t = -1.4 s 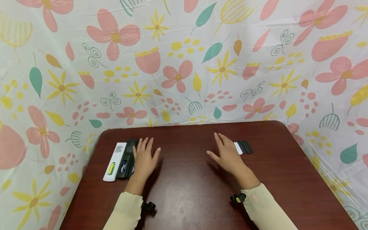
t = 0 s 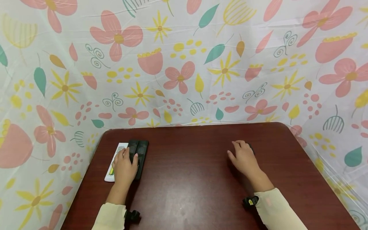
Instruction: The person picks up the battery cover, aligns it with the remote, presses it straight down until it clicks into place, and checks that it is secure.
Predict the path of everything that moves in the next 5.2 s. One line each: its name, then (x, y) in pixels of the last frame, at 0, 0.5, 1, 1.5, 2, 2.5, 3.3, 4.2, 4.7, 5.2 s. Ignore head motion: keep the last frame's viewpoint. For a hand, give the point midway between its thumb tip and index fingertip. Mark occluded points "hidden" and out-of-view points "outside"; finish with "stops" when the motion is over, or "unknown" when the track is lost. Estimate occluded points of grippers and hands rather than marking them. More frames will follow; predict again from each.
left hand: (138, 151) (129, 155) (120, 158) (118, 161) (120, 162) (120, 164) (120, 162) (118, 162) (116, 160) (116, 156)
right hand: (237, 147) (242, 147) (246, 148) (246, 149) (246, 148) (245, 149) (244, 150) stops

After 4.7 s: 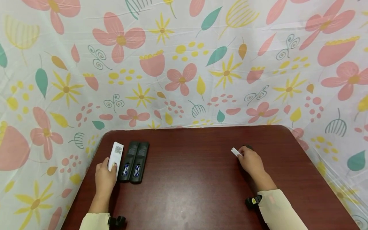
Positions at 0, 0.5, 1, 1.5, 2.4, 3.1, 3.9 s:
white remote control: (114, 160) (114, 157) (121, 156) (132, 155) (152, 154) (162, 153) (174, 151)
white battery cover: (236, 153) (235, 152) (232, 152) (228, 152) (222, 152) (214, 153) (203, 153)
left hand: (116, 162) (116, 158) (123, 156) (133, 155) (153, 155) (163, 155) (175, 154)
right hand: (245, 154) (243, 153) (241, 153) (237, 153) (229, 148) (219, 150) (208, 150)

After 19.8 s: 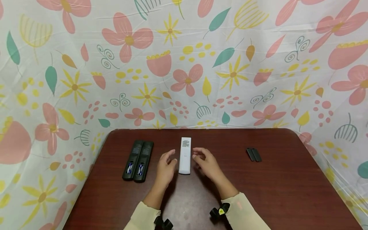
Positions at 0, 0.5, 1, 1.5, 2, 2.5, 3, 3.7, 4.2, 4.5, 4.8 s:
left hand: (181, 154) (174, 153) (168, 152) (162, 153) (157, 155) (152, 157) (146, 159) (139, 162) (137, 163) (135, 163) (134, 165)
right hand: (199, 152) (204, 151) (209, 151) (216, 150) (222, 150) (230, 150) (237, 150) (247, 150) (252, 151) (254, 152) (256, 152)

